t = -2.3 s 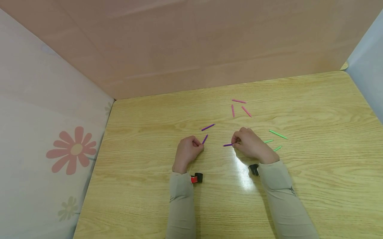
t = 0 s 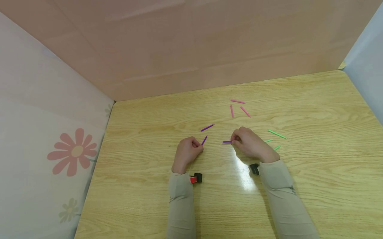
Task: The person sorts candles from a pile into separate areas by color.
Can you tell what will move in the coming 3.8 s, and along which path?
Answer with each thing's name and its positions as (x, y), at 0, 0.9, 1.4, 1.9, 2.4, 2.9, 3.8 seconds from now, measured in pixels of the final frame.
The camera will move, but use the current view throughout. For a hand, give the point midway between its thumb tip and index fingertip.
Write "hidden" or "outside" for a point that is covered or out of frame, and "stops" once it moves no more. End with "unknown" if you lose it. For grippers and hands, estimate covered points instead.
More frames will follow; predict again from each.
purple candle: (227, 142) (226, 139) (221, 136) stops
right hand: (237, 144) (234, 142) (230, 139) stops

